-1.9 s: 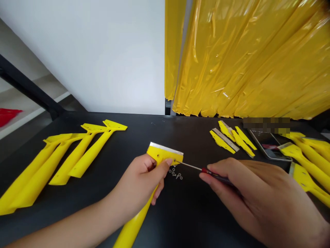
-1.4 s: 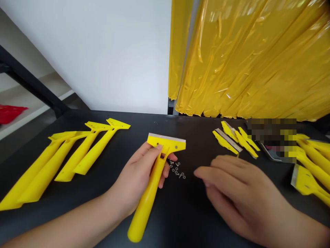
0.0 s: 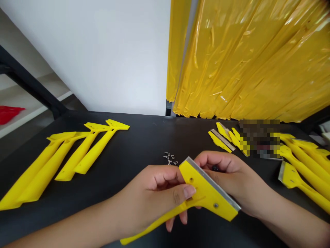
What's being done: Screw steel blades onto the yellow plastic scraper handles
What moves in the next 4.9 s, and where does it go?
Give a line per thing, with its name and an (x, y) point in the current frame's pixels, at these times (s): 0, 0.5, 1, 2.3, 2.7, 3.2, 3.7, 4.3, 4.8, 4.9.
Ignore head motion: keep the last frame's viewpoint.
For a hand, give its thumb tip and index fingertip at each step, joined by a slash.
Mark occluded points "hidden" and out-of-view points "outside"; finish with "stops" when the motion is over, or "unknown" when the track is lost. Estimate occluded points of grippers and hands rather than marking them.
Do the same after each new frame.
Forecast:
yellow scraper with steel blade: (179, 207) (180, 207) (178, 205) (178, 204) (178, 205) (175, 202) (173, 197) (177, 205) (155, 169) (151, 163)
red-handled screwdriver: hidden hidden hidden hidden hidden hidden hidden hidden (208, 168) (212, 151)
left hand: (198, 188)/(200, 196) (197, 188)/(199, 196) (197, 184)/(196, 193) (198, 184)/(195, 193) (198, 185)/(196, 195) (196, 180)/(192, 189) (192, 175)/(187, 183) (195, 181)/(192, 189) (168, 141)/(163, 149) (163, 136)/(157, 143)
right hand: (196, 170)/(194, 174) (194, 170)/(191, 176) (194, 168)/(192, 174) (192, 167)/(189, 176) (192, 168)/(189, 176) (194, 164)/(187, 173) (196, 159)/(183, 167) (191, 169)/(185, 174) (209, 144)/(202, 144) (212, 141)/(205, 138)

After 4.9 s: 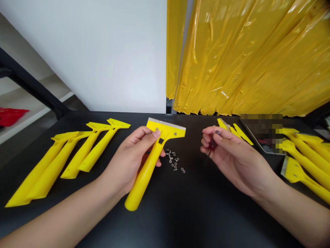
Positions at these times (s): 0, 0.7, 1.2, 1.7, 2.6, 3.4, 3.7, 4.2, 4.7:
yellow scraper with steel blade: (152, 160) (155, 161) (155, 161) (155, 163) (157, 167) (155, 165) (155, 164) (159, 169) (175, 195)
red-handled screwdriver: (212, 146) (202, 153) (197, 152) (202, 152) (209, 147) (221, 146) (219, 148) (215, 152) (211, 156)
small steel screw: hidden hidden (174, 167) (181, 168) (189, 160) (196, 152) stops
left hand: (163, 132)/(157, 140) (166, 136)/(162, 141) (166, 137)/(162, 142) (167, 139)/(167, 144) (172, 143)/(173, 148) (167, 139)/(166, 146) (166, 137)/(165, 144) (171, 142)/(171, 152) (195, 173)/(192, 178)
right hand: (213, 136)/(205, 133) (205, 146)/(203, 150) (199, 145)/(198, 151) (205, 141)/(204, 149) (213, 138)/(211, 144) (222, 140)/(217, 147) (185, 174)/(185, 172) (191, 170)/(191, 174) (195, 160)/(192, 169)

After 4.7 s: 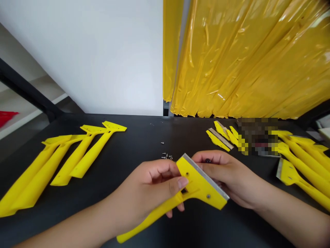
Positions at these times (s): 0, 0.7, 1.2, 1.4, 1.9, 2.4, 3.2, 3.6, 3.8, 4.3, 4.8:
yellow scraper with steel blade: (171, 203) (158, 175) (151, 163) (151, 163) (151, 165) (151, 165) (151, 170) (157, 188) (164, 195) (166, 200) (164, 197)
red-handled screwdriver: (208, 161) (210, 144) (209, 145) (211, 141) (211, 141) (212, 142) (214, 158) (218, 164) (219, 166) (226, 175) (220, 176)
small steel screw: (193, 157) (193, 157) (193, 157) (192, 157) (191, 158) (193, 159) (193, 162) (189, 164) (188, 164) (182, 167) (180, 166)
left hand: (191, 179)/(189, 184) (169, 149)/(170, 153) (159, 138)/(159, 141) (159, 138)/(158, 141) (160, 139)/(158, 143) (160, 139)/(159, 144) (164, 141)/(160, 146) (175, 157)/(169, 164) (183, 167)/(174, 171) (185, 169)/(181, 173) (184, 168)/(176, 173)
right hand: (191, 166)/(189, 174) (204, 146)/(196, 152) (210, 139)/(208, 142) (212, 133)/(210, 139) (210, 130)/(209, 138) (213, 131)/(210, 138) (201, 160)/(203, 163) unknown

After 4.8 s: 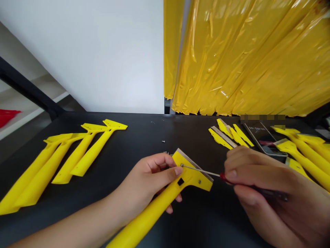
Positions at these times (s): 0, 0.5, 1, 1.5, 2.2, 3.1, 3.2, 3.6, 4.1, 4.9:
yellow scraper with steel blade: (165, 198) (152, 190) (144, 184) (148, 186) (150, 185) (150, 184) (151, 184) (151, 187) (151, 187) (151, 168)
red-handled screwdriver: (225, 177) (208, 166) (201, 158) (204, 167) (203, 164) (199, 159) (201, 158) (201, 157) (202, 163) (209, 145)
small steel screw: (182, 165) (169, 153) (161, 145) (165, 149) (167, 149) (164, 147) (166, 147) (166, 147) (167, 148) (148, 136)
left hand: (186, 167)/(177, 172) (174, 156)/(163, 165) (164, 148)/(154, 157) (167, 151)/(158, 159) (168, 151)/(160, 159) (167, 150)/(159, 158) (167, 150)/(159, 157) (167, 150)/(161, 157) (167, 152)/(162, 161) (154, 136)/(150, 141)
right hand: (228, 196)/(227, 187) (218, 177)/(216, 175) (211, 167)/(207, 163) (205, 175)/(207, 179) (206, 171)/(203, 167) (203, 166)/(200, 162) (203, 163)/(203, 153) (206, 162)/(204, 160) (204, 169)/(200, 170) (209, 165)/(193, 159)

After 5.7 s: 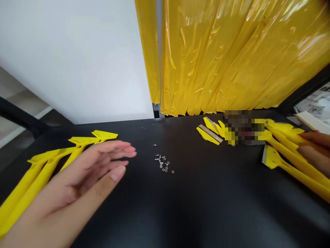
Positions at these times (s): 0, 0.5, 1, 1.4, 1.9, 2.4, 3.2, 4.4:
red-handled screwdriver: hidden hidden (240, 104) hidden hidden hidden (191, 159) (201, 144)
yellow plastic scraper handle: (89, 147) (92, 141) (102, 123) (141, 164) (149, 182) (147, 188) (151, 199) (147, 202)
steel scraper blade: (211, 133) (211, 133) (211, 133) (208, 132) (207, 130) (200, 135) (179, 165) (166, 166)
yellow plastic clamp plate: (207, 136) (207, 136) (207, 136) (202, 134) (193, 148) stops

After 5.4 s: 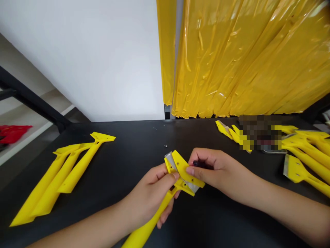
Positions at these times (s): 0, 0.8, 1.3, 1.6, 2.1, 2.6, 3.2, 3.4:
red-handled screwdriver: (197, 163) (209, 171) (204, 159) (215, 161) (228, 163) (226, 161) (213, 165) (206, 167)
yellow plastic scraper handle: (162, 206) (169, 186) (159, 195) (157, 190) (154, 189) (154, 193) (156, 197) (156, 197)
steel scraper blade: (181, 174) (181, 162) (181, 154) (172, 150) (169, 148) (170, 150) (173, 153) (173, 153)
yellow plastic clamp plate: (187, 170) (178, 176) hidden hidden hidden hidden hidden hidden
left hand: (180, 170)/(178, 188) (173, 182)/(187, 159) (181, 164)/(182, 164) (174, 160)/(171, 179) (170, 155)/(169, 176) (171, 158)/(169, 178) (174, 162)/(173, 178) (174, 162)/(175, 168)
right hand: (183, 173)/(193, 175) (188, 178)/(200, 188) (189, 167)/(195, 175) (193, 153)/(200, 170) (190, 176)/(189, 180) (188, 174)/(185, 175) (194, 157)/(197, 171) (195, 156)/(201, 177)

